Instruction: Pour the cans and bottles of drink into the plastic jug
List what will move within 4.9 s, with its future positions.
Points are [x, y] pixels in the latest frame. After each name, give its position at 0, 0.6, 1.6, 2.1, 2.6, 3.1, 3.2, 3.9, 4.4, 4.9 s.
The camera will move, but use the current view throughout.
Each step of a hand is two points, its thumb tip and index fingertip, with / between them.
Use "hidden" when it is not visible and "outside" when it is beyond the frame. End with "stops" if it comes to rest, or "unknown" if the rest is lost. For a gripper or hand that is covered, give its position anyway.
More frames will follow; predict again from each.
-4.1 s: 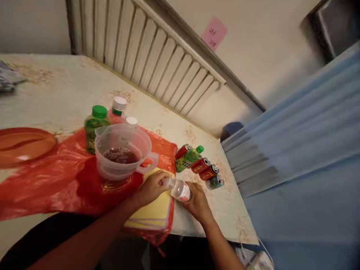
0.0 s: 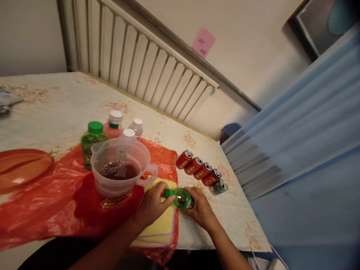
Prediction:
slim green tea bottle: [181, 198] [181, 201] [174, 155] [169, 146] [165, 139] [163, 135] [163, 136] [172, 160] [183, 195] [180, 197]
left hand: [171, 195]/[167, 196] [170, 202]/[174, 193] [164, 203]/[165, 199] [163, 203]/[164, 200] [163, 203]/[164, 200] [163, 202]/[164, 199] [163, 202]/[164, 199] [162, 201]/[167, 195] [166, 196]/[167, 188] [166, 196]/[168, 189]
right hand: [185, 206]/[182, 191] [187, 211]/[181, 195] [181, 161]/[175, 145] [176, 145]/[166, 134] [171, 137]/[157, 131] [163, 136]/[151, 133] [162, 136]/[150, 133] [175, 168]/[170, 151] [188, 206]/[183, 188] [187, 205]/[182, 188]

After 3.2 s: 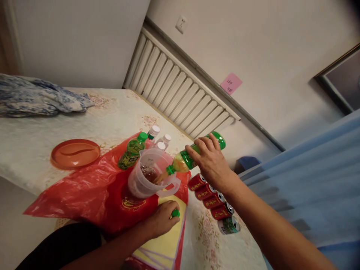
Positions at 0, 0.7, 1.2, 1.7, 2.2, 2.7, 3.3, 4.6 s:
slim green tea bottle: [194, 154] [193, 178] [194, 218] [192, 219] [193, 220] [194, 221] [194, 224] [178, 157]
left hand: [175, 218]/[177, 216] [174, 217]/[179, 212] [179, 213]/[181, 205] [179, 213]/[182, 206] [177, 214]/[182, 212] [181, 214]/[180, 209] [181, 214]/[186, 212] [178, 220]/[182, 214]
right hand: [194, 155]/[185, 150] [195, 186]/[193, 169] [198, 232]/[195, 211] [196, 231]/[194, 210] [200, 234]/[195, 212] [198, 236]/[195, 214] [194, 241]/[191, 219] [168, 166]/[171, 159]

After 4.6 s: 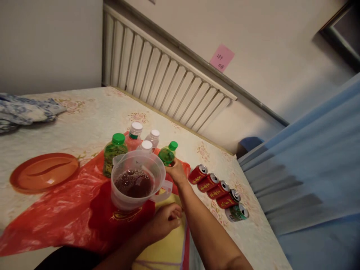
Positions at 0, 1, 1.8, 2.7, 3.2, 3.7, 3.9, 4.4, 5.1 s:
teal drink can: [237, 213] [237, 213] [225, 212] [170, 163] [165, 162] [159, 163] [157, 164] stops
left hand: [178, 224]/[182, 215] [184, 223]/[185, 215] [183, 224]/[184, 216] [178, 232]/[182, 223] [179, 233]/[183, 224] unknown
right hand: [160, 166]/[163, 157] [240, 221]/[247, 216] [219, 216]/[227, 205] [177, 164]/[168, 148] [173, 160]/[159, 151] [167, 162]/[153, 154] [166, 163]/[152, 155] [163, 164]/[151, 156] [165, 162]/[153, 153]

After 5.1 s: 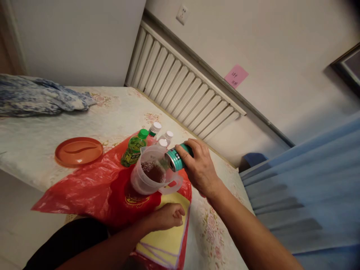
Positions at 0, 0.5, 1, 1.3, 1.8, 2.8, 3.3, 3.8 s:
teal drink can: [178, 157] [186, 158] [184, 167] [177, 159] [174, 156] [168, 149] stops
right hand: [183, 157]/[174, 148] [184, 167]/[187, 147] [185, 169]/[188, 164] [177, 160]/[180, 155] unknown

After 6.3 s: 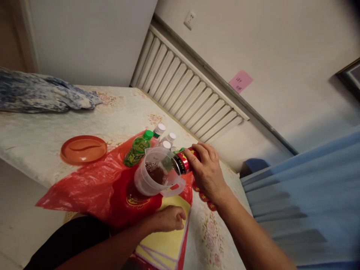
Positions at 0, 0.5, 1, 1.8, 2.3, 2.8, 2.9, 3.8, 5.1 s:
dark red can with black rim: [186, 160] [201, 164] [188, 160] stops
red can with yellow lettering: [213, 205] [213, 205] [213, 205] [213, 205] [221, 200] [219, 208] [218, 204] [188, 162] [185, 162]
right hand: [194, 161]/[183, 150] [195, 170]/[198, 163] [180, 166]/[183, 160] [197, 193]/[199, 186] [219, 204]/[223, 198] [213, 211]/[221, 207] [212, 207]/[220, 198] [199, 165]/[192, 149] [193, 161]/[185, 150]

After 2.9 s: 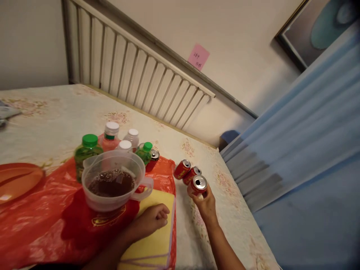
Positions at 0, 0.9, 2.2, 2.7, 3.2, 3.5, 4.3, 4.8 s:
red can with yellow lettering: [197, 187] [141, 162] [139, 162] [161, 158] [159, 173] [151, 173] stops
right hand: [192, 192]/[199, 180] [160, 160]/[144, 145] [152, 158]/[137, 149] [161, 169]/[163, 147] [154, 184]/[158, 172] [148, 183]/[150, 171] [193, 183]/[197, 180] [190, 176]/[194, 172]

